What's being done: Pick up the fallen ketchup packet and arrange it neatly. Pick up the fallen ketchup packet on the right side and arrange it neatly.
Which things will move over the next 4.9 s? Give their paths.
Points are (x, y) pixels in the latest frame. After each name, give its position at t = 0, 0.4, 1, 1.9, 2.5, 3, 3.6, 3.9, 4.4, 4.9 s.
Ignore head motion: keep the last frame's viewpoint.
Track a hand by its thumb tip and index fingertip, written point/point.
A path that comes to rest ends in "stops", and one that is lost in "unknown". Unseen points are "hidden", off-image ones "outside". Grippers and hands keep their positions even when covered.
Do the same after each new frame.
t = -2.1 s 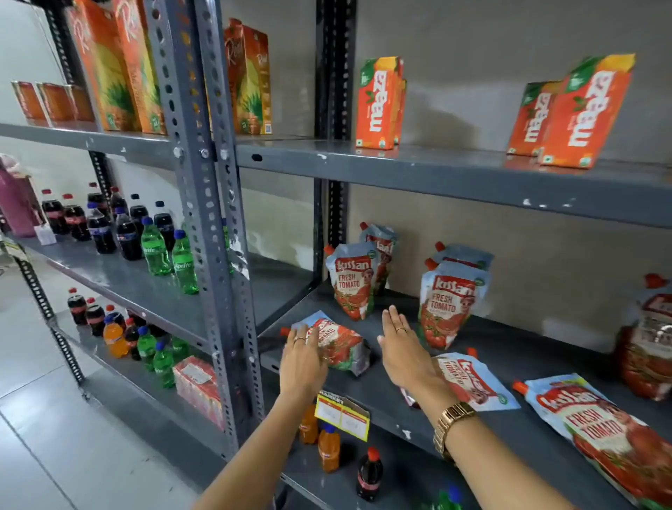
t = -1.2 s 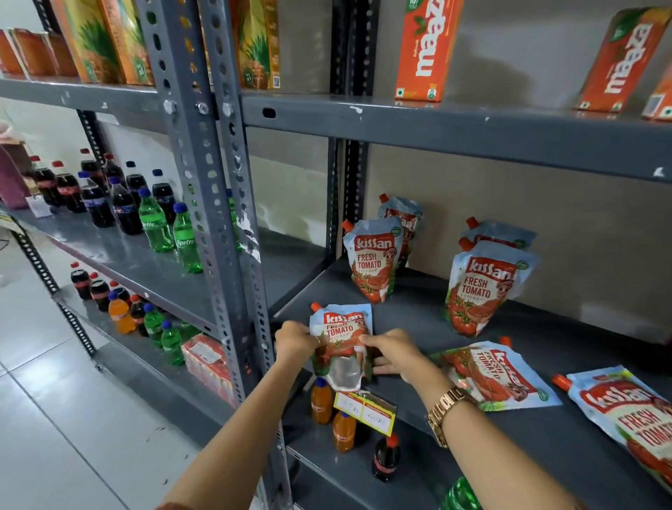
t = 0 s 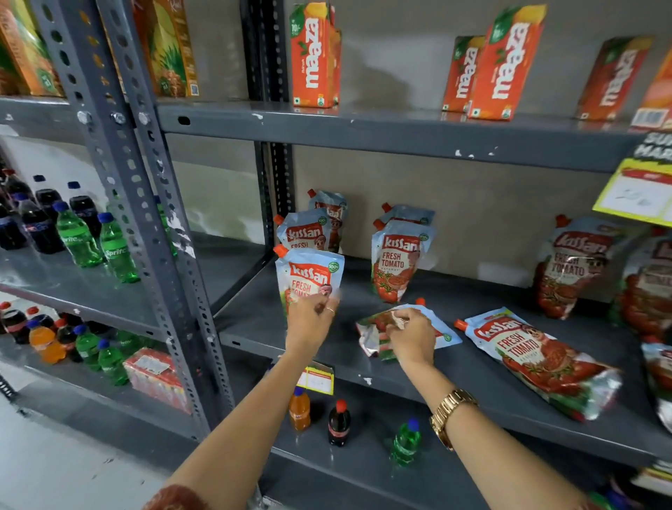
small Kissan ketchup pouch: (404, 329) (406, 333) (411, 336) (413, 309) (405, 316) stops
large Kissan ketchup pouch: (538, 360) (538, 360) (538, 360) (538, 359) (519, 364) (517, 359) (532, 324) (551, 319) (562, 329) (562, 329)
large Kissan ketchup pouch: (660, 381) (660, 381) (660, 381) (660, 381) (660, 381) (660, 381) (660, 381) (660, 381) outside (663, 399)
left hand: (337, 298)/(335, 309) (376, 324)/(372, 332) (392, 339)/(390, 329) (432, 354)/(445, 363) (525, 359)/(515, 358) (523, 365)/(521, 356) (506, 328)/(496, 317) (568, 335)/(567, 340) outside (658, 387)/(643, 385)
right hand: (393, 326)/(395, 316) (418, 348)/(426, 347) (417, 351)/(424, 340) (524, 334)/(508, 323) (571, 358)/(578, 369) (560, 364)/(562, 361) (589, 342)/(589, 331) outside outside outside

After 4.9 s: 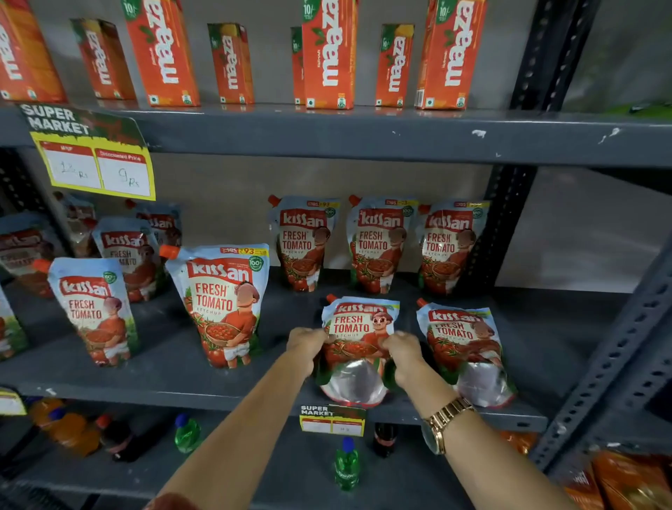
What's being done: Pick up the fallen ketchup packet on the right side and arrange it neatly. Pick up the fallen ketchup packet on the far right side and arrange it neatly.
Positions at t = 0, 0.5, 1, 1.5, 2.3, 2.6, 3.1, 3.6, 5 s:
large Kissan ketchup pouch: (356, 348) (349, 308) (352, 305) (356, 318) stops
large Kissan ketchup pouch: (465, 352) (465, 352) (465, 352) (465, 350) (485, 313) (481, 320) (475, 318) (488, 327) (488, 327)
left hand: (336, 340)/(331, 340) (322, 316)/(319, 308) (390, 324)/(390, 329) (458, 358)/(443, 359) (461, 336)/(453, 318) (455, 359)/(447, 349) (447, 362)/(436, 350) (334, 333)/(321, 335) (234, 326)/(232, 330)
right hand: (378, 344)/(375, 339) (386, 319)/(379, 312) (479, 311)/(470, 310) (469, 352)/(474, 350) (496, 337)/(500, 324) (488, 354)/(491, 349) (479, 361)/(494, 349) (408, 351)/(414, 339) (320, 353)/(321, 352)

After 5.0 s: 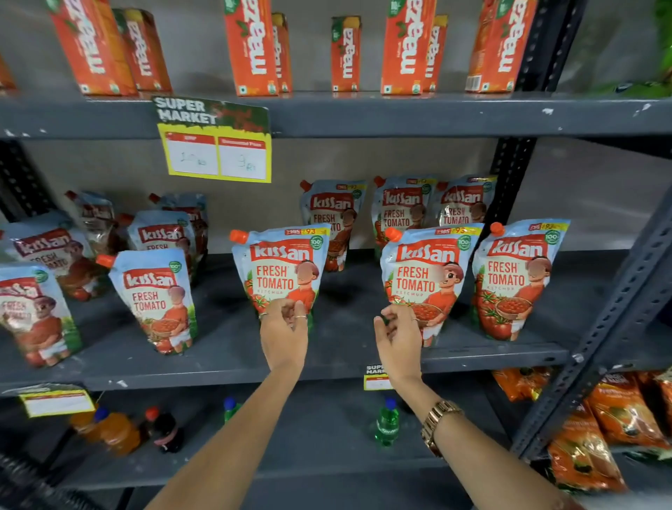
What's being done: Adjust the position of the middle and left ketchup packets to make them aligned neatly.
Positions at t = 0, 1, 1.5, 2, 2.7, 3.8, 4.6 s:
small Kissan ketchup pouch: (32, 313) (32, 313) (32, 313) (32, 313) (32, 313) (46, 305) (24, 310)
small Kissan ketchup pouch: (155, 299) (155, 299) (155, 299) (155, 299) (141, 302) (153, 303) (153, 303)
large Kissan ketchup pouch: (280, 276) (313, 289) (322, 292) stops
left hand: (297, 302)/(294, 306) (297, 340)/(287, 315) (278, 328)/(273, 320) (145, 329)/(140, 332) (125, 325)/(127, 322) (38, 330)/(12, 319) (15, 336)/outside
right hand: (378, 318)/(381, 316) (319, 318)/(333, 320) (331, 324)/(346, 319) (229, 349)/(234, 336) (157, 340)/(174, 326) (63, 358)/(87, 322) (46, 363)/(66, 324)

